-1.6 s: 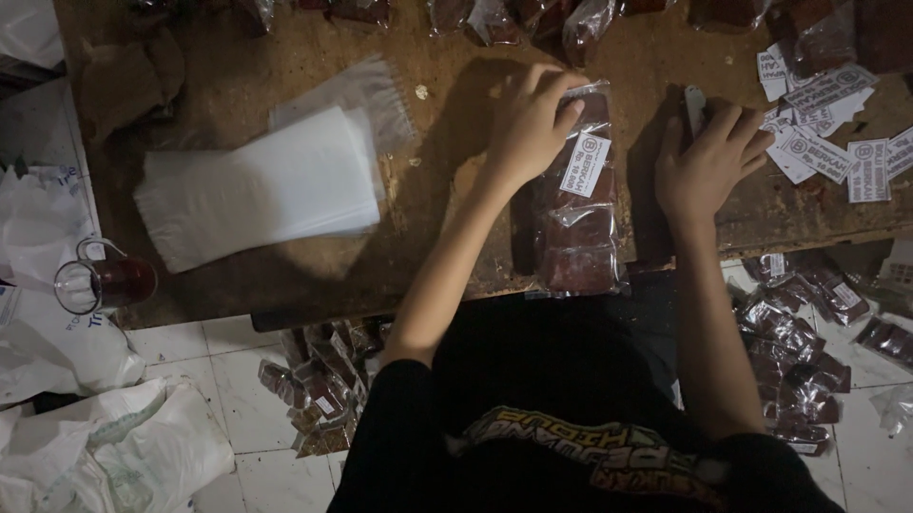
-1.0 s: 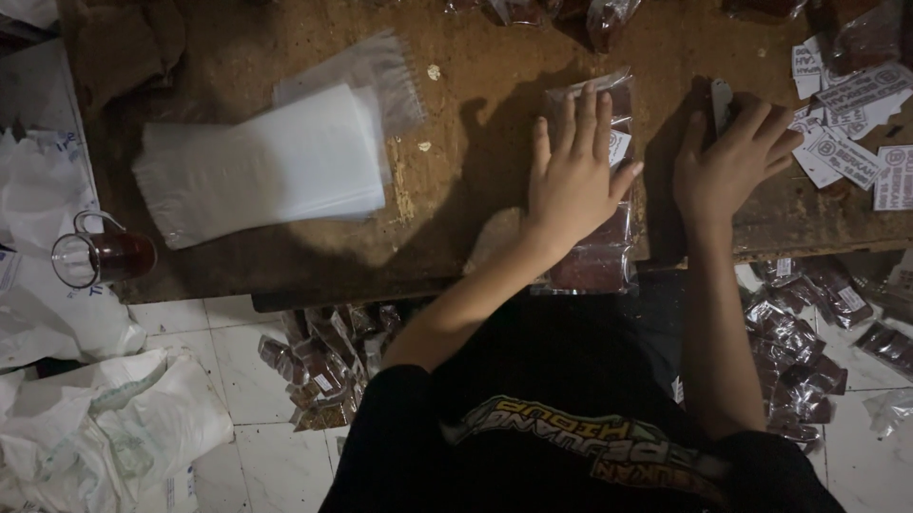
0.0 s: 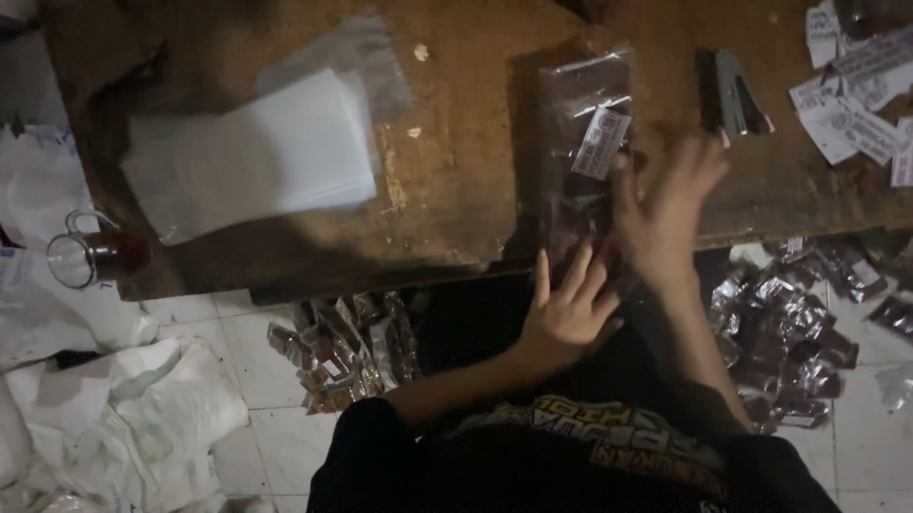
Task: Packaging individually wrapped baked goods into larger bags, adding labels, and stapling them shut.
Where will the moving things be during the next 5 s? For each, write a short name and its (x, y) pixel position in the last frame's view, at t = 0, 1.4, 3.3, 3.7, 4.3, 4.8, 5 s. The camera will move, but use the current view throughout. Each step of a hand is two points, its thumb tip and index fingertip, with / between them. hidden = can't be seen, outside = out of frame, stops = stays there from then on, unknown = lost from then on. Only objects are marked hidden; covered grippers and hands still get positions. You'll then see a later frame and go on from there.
long clear plastic bag: hidden hidden (320, 184) (314, 158) (420, 156) (420, 154) (427, 154)
wrapped brown cake: hidden hidden hidden hidden (549, 162) (491, 211) (502, 221)
wrapped brown cake: hidden hidden hidden hidden hidden (530, 139) (542, 121)
left hand: (622, 322)/(619, 289) (532, 259)/(538, 212) (386, 170)/(350, 165) (319, 105)/(334, 130) (490, 205)/(473, 201) (473, 183)/(460, 196) (491, 192)/(481, 199)
right hand: (634, 154)/(661, 122) (544, 175)/(612, 102) unknown

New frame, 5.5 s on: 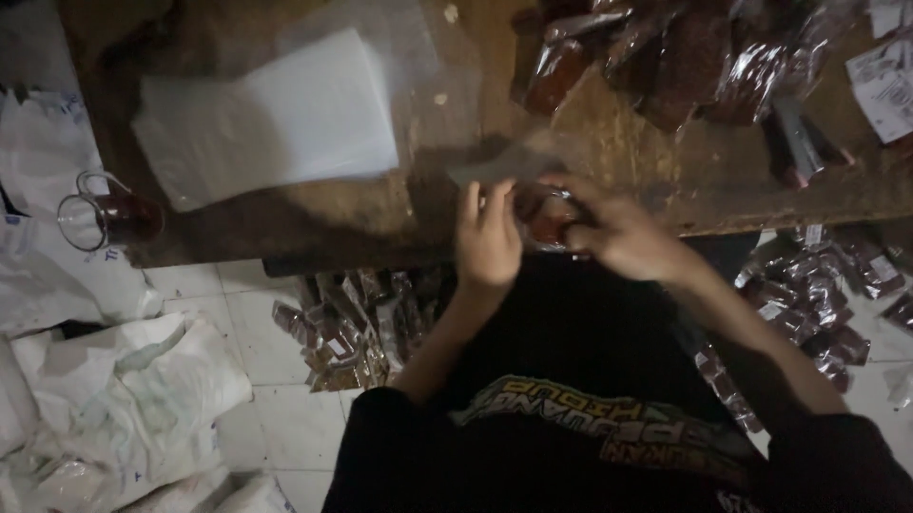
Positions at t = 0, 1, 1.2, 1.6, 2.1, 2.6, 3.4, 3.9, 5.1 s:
long clear plastic bag: (478, 150) (484, 136) (485, 129) (506, 123) (495, 151) (493, 150) (480, 132) (481, 133) (495, 129)
wrapped brown cake: (548, 217) (576, 181) (568, 188) (568, 148) (528, 177) (526, 177) (515, 152) (532, 169) (524, 155)
wrapped brown cake: (553, 74) (553, 74) (553, 74) (553, 74) (553, 74) (553, 74) (553, 74) (553, 74) (649, 176)
left hand: (505, 205)/(513, 188) (559, 210)/(561, 205) (545, 204)/(542, 198) (574, 218)/(576, 212) (563, 246)/(552, 249) (559, 193)/(549, 144) (544, 177)/(532, 130) (529, 164)/(517, 137) (589, 201)/(571, 142)
right hand: (561, 248)/(538, 188) (567, 208)/(593, 169) (570, 222)/(596, 187) (591, 183)/(598, 145) (558, 219)/(561, 199) (556, 225)/(549, 170) (563, 203)/(555, 165) (550, 218)/(575, 199) (623, 175)/(675, 130)

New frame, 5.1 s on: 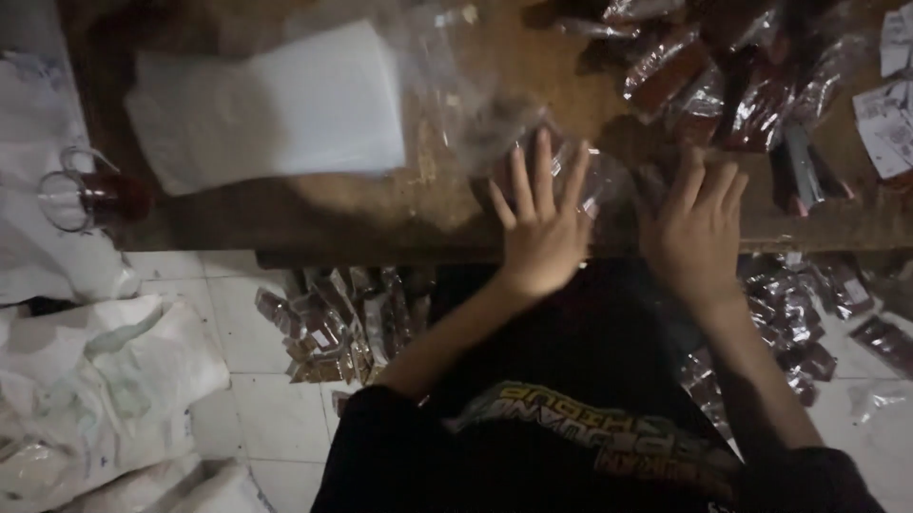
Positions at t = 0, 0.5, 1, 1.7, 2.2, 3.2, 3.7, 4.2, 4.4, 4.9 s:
long clear plastic bag: (506, 128) (510, 118) (524, 119) (524, 121) (510, 118) (524, 126) (524, 128) (525, 137) (529, 138) (531, 152)
wrapped brown cake: (539, 160) (533, 126) (533, 126) (540, 116) (519, 117) (519, 117) (519, 117) (519, 117) (519, 117) (507, 137)
wrapped brown cake: (659, 188) (592, 221) (590, 160) (580, 160) (572, 157) (555, 152) (555, 152) (555, 152) (555, 152) (548, 158)
wrapped brown cake: hidden hidden hidden hidden (761, 117) (636, 215) (606, 237) (597, 227) (598, 188) (584, 181)
left hand: (596, 208)/(585, 149) (563, 224)/(562, 218) (583, 220)/(582, 215) (574, 141)/(566, 92) (662, 98)/(655, 44) (605, 236)/(582, 207) (590, 227)/(584, 220) (565, 237)/(568, 227) (580, 237)/(578, 228) (608, 245)/(599, 244)
right hand: (634, 186)/(691, 145) (586, 201)/(580, 200) (587, 198)/(612, 180) (570, 194)/(584, 186) (721, 129)/(809, 88) (652, 207)/(693, 150) (594, 236)/(597, 209) (594, 245)/(583, 193) (614, 192)/(609, 190) (591, 222)/(593, 201)

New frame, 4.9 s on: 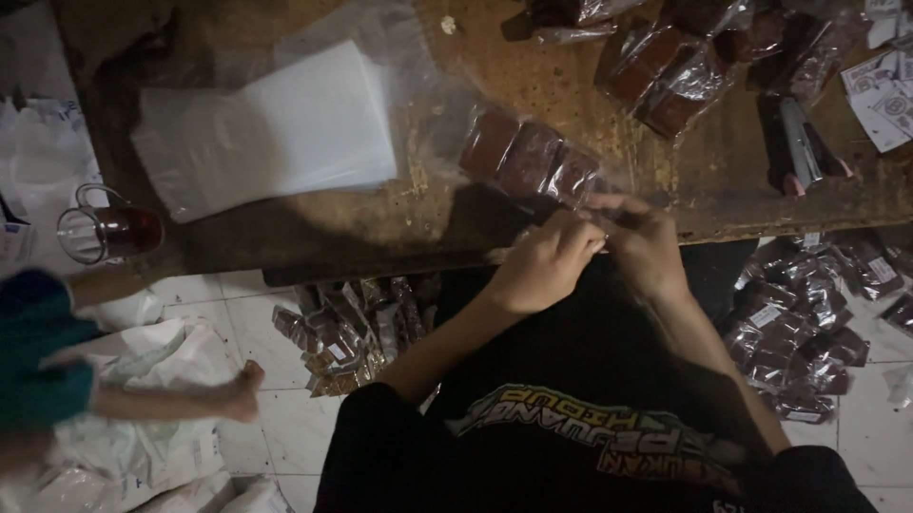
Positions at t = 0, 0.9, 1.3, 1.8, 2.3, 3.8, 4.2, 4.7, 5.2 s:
long clear plastic bag: (521, 154) (501, 154) (493, 151) (493, 142) (494, 136) (504, 128) (509, 134) (504, 153) (501, 143)
wrapped brown cake: (489, 143) (458, 122) (455, 113) (451, 97) (444, 85) (433, 86) (442, 84) (439, 95) (399, 88)
wrapped brown cake: (531, 160) (493, 144) (489, 139) (486, 128) (478, 120) (474, 110) (478, 115) (477, 129) (452, 113)
wrapped brown cake: (573, 178) (531, 163) (527, 165) (519, 154) (513, 154) (512, 137) (514, 141) (509, 156) (492, 136)
wrapped brown cake: (685, 95) (691, 93) (640, 132) (649, 150) (614, 228) (562, 159) (551, 169) (533, 176) (527, 142)
wrapped brown cake: (642, 63) (642, 63) (642, 63) (642, 63) (642, 63) (642, 63) (642, 63) (642, 63) (636, 85)
left hand: (601, 241)/(593, 240) (544, 170)/(513, 114) (536, 171)/(512, 115) (529, 156)/(505, 101) (557, 232)/(556, 225) (575, 209)/(570, 213) (587, 244)/(589, 230) (472, 102)/(431, 57) (568, 188)/(516, 114)
right hand: (583, 219)/(584, 198) (668, 118)/(655, 74) (786, 61)/(788, 37) (629, 164)/(628, 109) (627, 247)/(590, 215) (570, 198)/(580, 184) (570, 199)/(559, 195) (545, 211)/(542, 193) (647, 76)/(626, 78)

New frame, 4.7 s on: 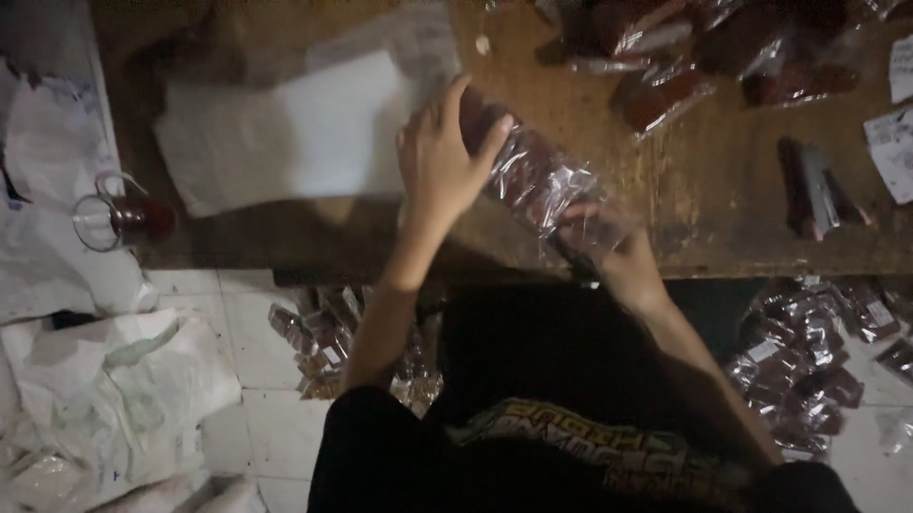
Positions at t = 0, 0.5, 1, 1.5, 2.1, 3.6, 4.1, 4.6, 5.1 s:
long clear plastic bag: (531, 174) (527, 163) (505, 117) (495, 114) (501, 108) (526, 123) (534, 144) (536, 151) (538, 158)
wrapped brown cake: (478, 114) (445, 104) (460, 28) (465, 40) (465, 40) (465, 40) (484, 67) (486, 79) (494, 80)
wrapped brown cake: (509, 150) (490, 132) (487, 69) (491, 74) (491, 74) (491, 74) (510, 103) (513, 113) (523, 115)
wrapped brown cake: (539, 178) (527, 158) (513, 106) (527, 108) (527, 108) (527, 108) (541, 137) (541, 143) (561, 145)
wrapped brown cake: (571, 202) (568, 169) (544, 131) (568, 142) (568, 142) (568, 142) (574, 172) (571, 173) (596, 176)
wrapped brown cake: (663, 95) (665, 117) (648, 157) (666, 131) hidden (596, 190) (596, 206) (583, 206) (598, 207)
left hand: (505, 122)/(466, 74) (589, 213)/(545, 136) (534, 166)/(530, 89) (671, 148)/(660, 132) (586, 238)/(577, 226) (592, 254)/(600, 247) (611, 279)/(610, 265) (619, 297)/(630, 283) (602, 199)/(596, 133)
right hand: (566, 235)/(564, 216) (676, 111)/(654, 111) (883, 8)/outside (894, 72)/(895, 68) (677, 188)/(724, 140) (609, 235)/(622, 222) (603, 246)/(608, 232) (608, 250)/(594, 225) (588, 248)/(571, 226)

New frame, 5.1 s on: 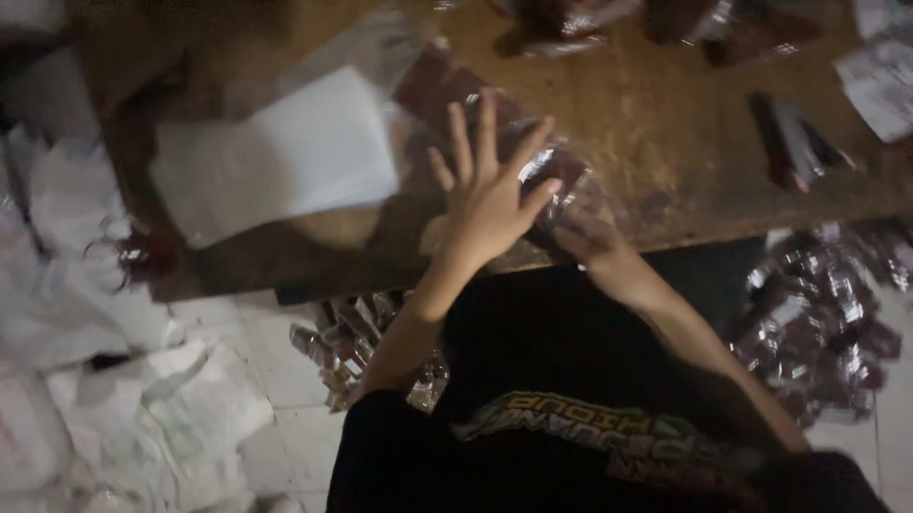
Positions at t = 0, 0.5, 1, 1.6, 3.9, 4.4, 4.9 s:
long clear plastic bag: (499, 150) (485, 130) (476, 120) (485, 111) (645, 103) (651, 196) (679, 159)
wrapped brown cake: (425, 83) (416, 74) (406, 56) (401, 45) hidden hidden hidden
wrapped brown cake: (461, 111) (450, 99) (439, 87) (434, 72) hidden hidden hidden
wrapped brown cake: (499, 135) (487, 123) (476, 110) (468, 100) hidden hidden hidden
wrapped brown cake: (534, 161) (518, 148) (510, 134) (503, 127) hidden hidden hidden
wrapped brown cake: (562, 190) (541, 175) (538, 157) (541, 147) hidden hidden hidden
white printed paper label: hidden outside outside (628, 214) hidden (634, 269) hidden
left hand: (562, 181)/(547, 118) (558, 183)/(537, 113) (542, 167)/(522, 99) (573, 218)/(578, 214) (671, 96)/(643, 81) (690, 129)/(681, 120) (652, 150)/(661, 97)
right hand: (558, 231)/(541, 211) (664, 174)/(616, 213) (906, 128)/outside (643, 231)/(649, 231) (721, 171)/(776, 95) (645, 261)/(612, 221) (697, 145)/(675, 188)

